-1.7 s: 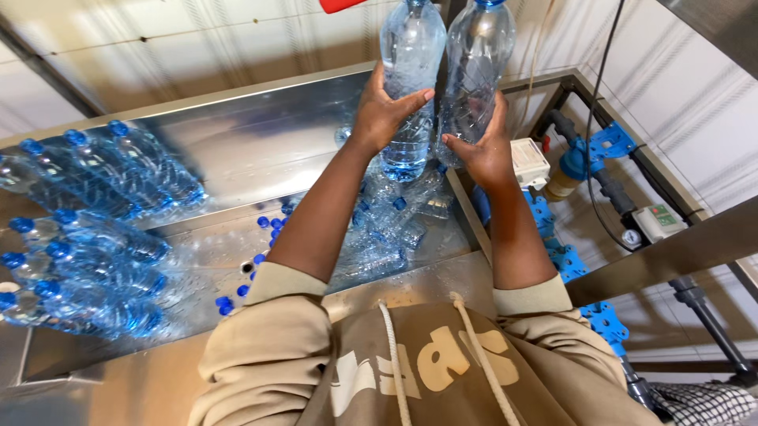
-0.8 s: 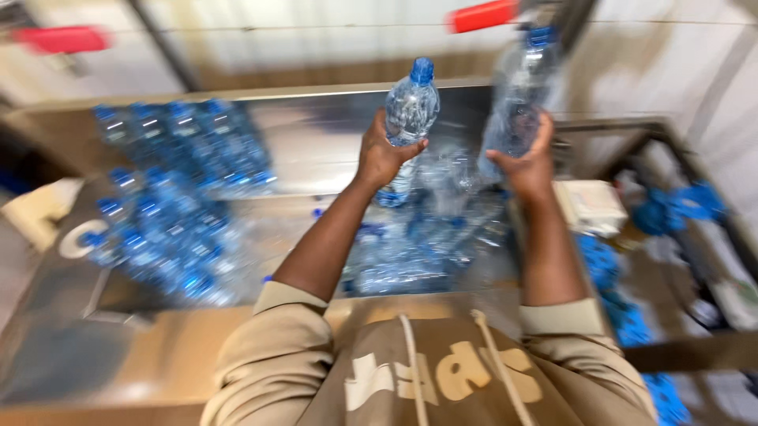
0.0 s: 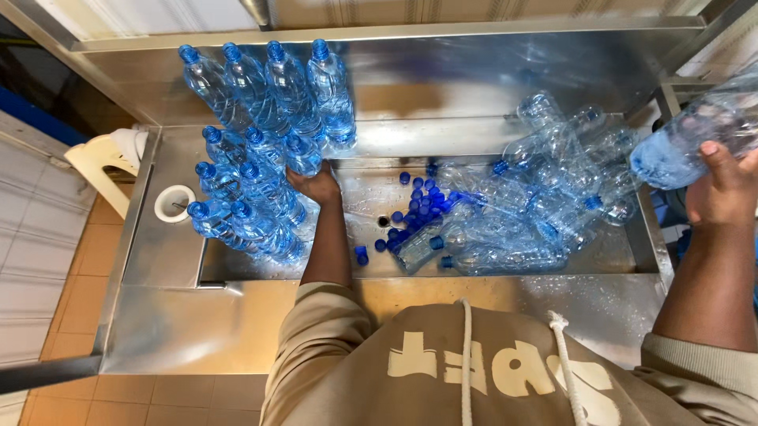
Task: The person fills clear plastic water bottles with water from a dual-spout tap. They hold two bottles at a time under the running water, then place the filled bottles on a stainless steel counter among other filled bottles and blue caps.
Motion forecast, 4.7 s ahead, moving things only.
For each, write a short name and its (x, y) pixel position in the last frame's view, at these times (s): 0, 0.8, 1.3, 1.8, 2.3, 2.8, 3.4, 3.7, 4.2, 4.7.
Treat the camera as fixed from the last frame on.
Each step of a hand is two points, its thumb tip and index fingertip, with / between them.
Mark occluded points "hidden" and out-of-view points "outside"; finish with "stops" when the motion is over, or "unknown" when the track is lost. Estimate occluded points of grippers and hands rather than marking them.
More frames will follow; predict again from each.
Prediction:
clear plastic bottle with blue neck: (705, 133) (729, 128) (703, 105) (705, 93) (731, 90) (717, 80) (730, 81) (734, 72) outside outside
clear plastic bottle with blue neck: hidden hidden hidden (593, 220) (577, 206) outside outside outside outside outside
left hand: (325, 146)/(268, 150) (368, 192)/(354, 196) (488, 173)/(441, 140) outside/(726, 21) outside/(741, 22) outside/(703, 9) outside outside/(712, 4) outside/(750, 24) outside/(740, 47)
right hand: (698, 133)/(741, 84) (690, 139)/(741, 98) (652, 131)/(711, 93) (638, 181)/(694, 112) (561, 182)/(576, 197) outside (714, 227)/outside (678, 247)/outside (694, 178)/outside (721, 144)/outside

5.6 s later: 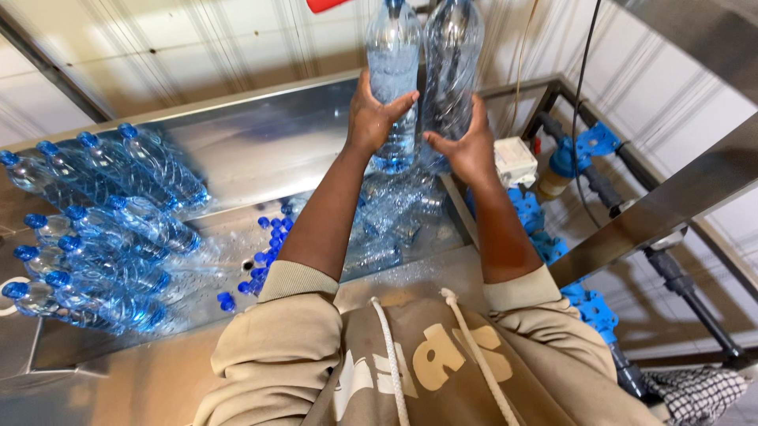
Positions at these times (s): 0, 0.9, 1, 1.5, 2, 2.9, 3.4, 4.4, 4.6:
clear plastic bottle with blue neck: (393, 85) (394, 84) (395, 85) (395, 81) (396, 75) (207, 184) (152, 259) stops
clear plastic bottle with blue neck: (450, 77) (474, 82) (482, 83) (459, 82) (454, 79) (398, 83) (398, 120) (391, 99) (395, 93)
left hand: (429, 87)/(387, 60) (430, 81)/(371, 49) (430, 82)/(370, 50) (428, 85)/(382, 58) (428, 85)/(387, 65) (242, 182)/(194, 172) (162, 245)/(118, 267) (358, 112)/(320, 79) (433, 97)/(374, 39)
right hand: (422, 135)/(473, 90) (445, 121)/(501, 74) (452, 124)/(512, 78) (438, 137)/(489, 85) (438, 135)/(481, 79) (386, 126)/(419, 82) (407, 127)/(427, 85) (376, 136)/(411, 90) (373, 141)/(419, 88)

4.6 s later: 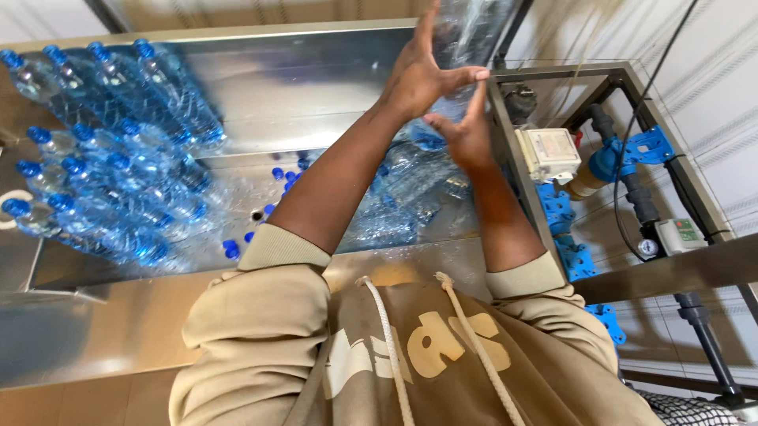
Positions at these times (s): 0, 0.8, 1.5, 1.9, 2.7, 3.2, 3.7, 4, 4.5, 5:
clear plastic bottle with blue neck: (462, 59) (456, 47) (457, 53) (459, 42) stops
clear plastic bottle with blue neck: hidden hidden (490, 88) (522, 50) (523, 55) (518, 52) (517, 54) (518, 69) (528, 62) (516, 58)
left hand: (503, 71)/outside (496, 63)/(452, 15) (500, 63)/(457, 20) (503, 62)/(435, 3) (503, 67)/(459, 22) (503, 64)/(455, 12) stops
right hand: (419, 110)/(481, 56) (332, 167)/(337, 146) (468, 143)/(496, 122) (487, 130)/(530, 85) (476, 121)/(508, 84) (465, 120)/(508, 72) (464, 123)/(501, 79) (470, 128)/(499, 99) (477, 123)/(509, 92) (471, 127)/(505, 87)

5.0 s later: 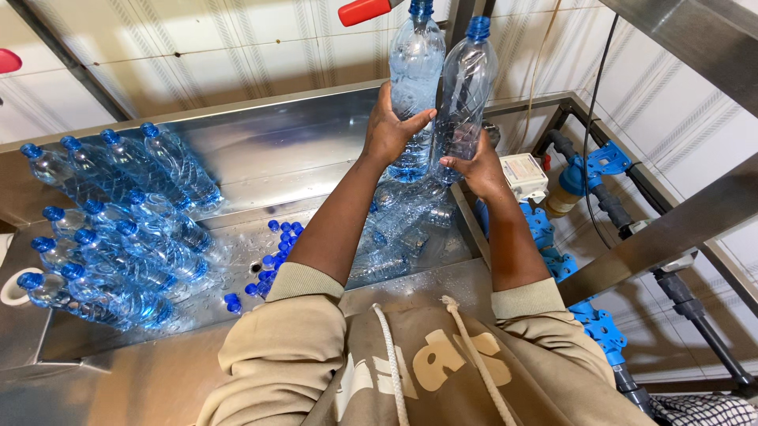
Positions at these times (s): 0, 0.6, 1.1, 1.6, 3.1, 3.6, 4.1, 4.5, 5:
clear plastic bottle with blue neck: (415, 92) (414, 92) (413, 89) (409, 91) (163, 271) (161, 274) (163, 281) stops
clear plastic bottle with blue neck: (464, 101) (464, 97) (467, 90) (463, 84) (430, 122) (433, 116) (424, 90) stops
clear plastic bottle with blue neck: hidden hidden hidden hidden (285, 270) (285, 270) (285, 270) (303, 261) (310, 230)
left hand: (445, 108)/(406, 73) (443, 109)/(405, 74) (445, 105)/(412, 80) (444, 103)/(400, 77) (190, 259)/(122, 276) (185, 269)/(129, 285) (253, 248)/(221, 254) (326, 266)/(305, 239) (307, 199)/(295, 185)
right hand: (436, 160)/(461, 125) (439, 156)/(470, 118) (455, 143)/(495, 90) (458, 142)/(494, 84) (415, 146)/(434, 110) (415, 148)/(432, 116) (403, 143)/(426, 118) (405, 144)/(421, 115) (406, 146)/(421, 114)

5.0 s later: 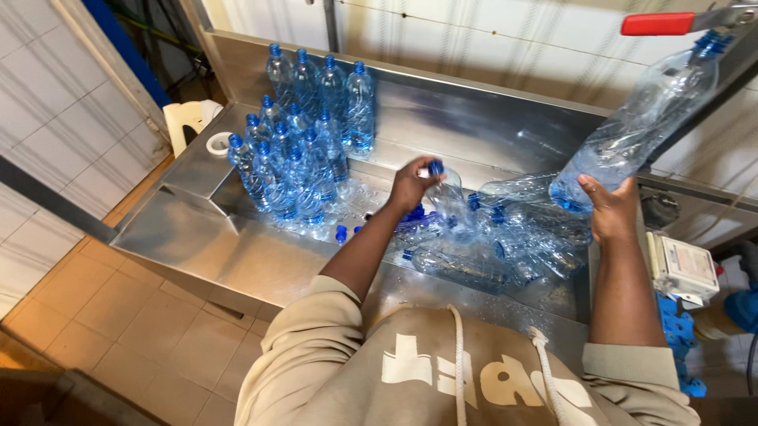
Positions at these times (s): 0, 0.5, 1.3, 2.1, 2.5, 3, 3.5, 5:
clear plastic bottle with blue neck: (634, 128) (641, 127) (672, 107) (665, 119) (667, 121) stops
clear plastic bottle with blue neck: (449, 204) (478, 186) (614, 171) (652, 196) (679, 161) (701, 150) stops
left hand: (454, 177)/(448, 161) (487, 124)/(487, 105) (653, 92)/(650, 69) (655, 149)/(621, 118) (662, 146)/(629, 117) (664, 150)/(630, 119) (671, 148)/(630, 114) (670, 146)/(626, 114)
right hand: (578, 173)/(611, 150) (566, 172)/(607, 145) (612, 224)/(589, 165) (678, 220)/(615, 188) (615, 201)/(664, 181) (602, 196)/(682, 175) (597, 192)/(666, 169) (603, 199)/(689, 168)

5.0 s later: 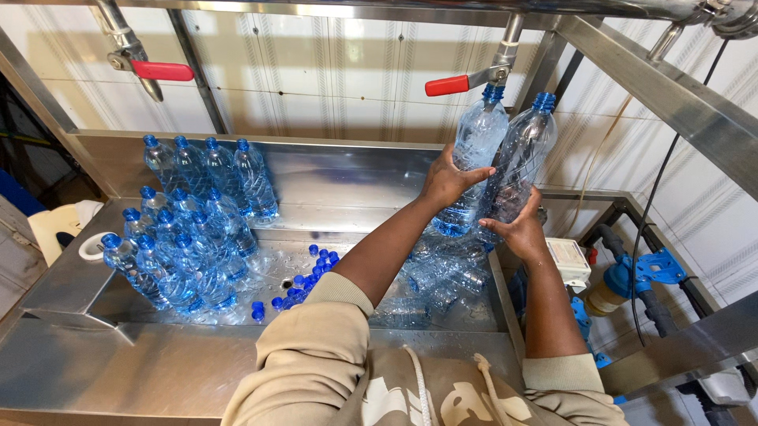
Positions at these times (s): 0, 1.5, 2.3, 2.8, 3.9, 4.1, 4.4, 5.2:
clear plastic bottle with blue neck: (470, 161) (264, 217) (251, 219) (257, 227) stops
clear plastic bottle with blue neck: (518, 168) (484, 164) (501, 173) (491, 175) (473, 153) (471, 160) stops
clear plastic bottle with blue neck: hidden (327, 294) (327, 294) (327, 294) (474, 198) (498, 201) (501, 204) (487, 222)
left hand: (500, 171)/(468, 150) (291, 222)/(246, 209) (272, 222)/(229, 217) (286, 236)/(235, 244) (478, 220)/(475, 183) (467, 197)/(444, 151) (500, 174)/(456, 124) (498, 170)/(470, 137)
right hand: (474, 221)/(526, 183) (437, 210)/(482, 175) (459, 220)/(493, 185) (446, 224)/(480, 187) (500, 219)/(453, 199) (507, 235)/(463, 205) (512, 231)/(471, 203) (482, 228)/(488, 240)

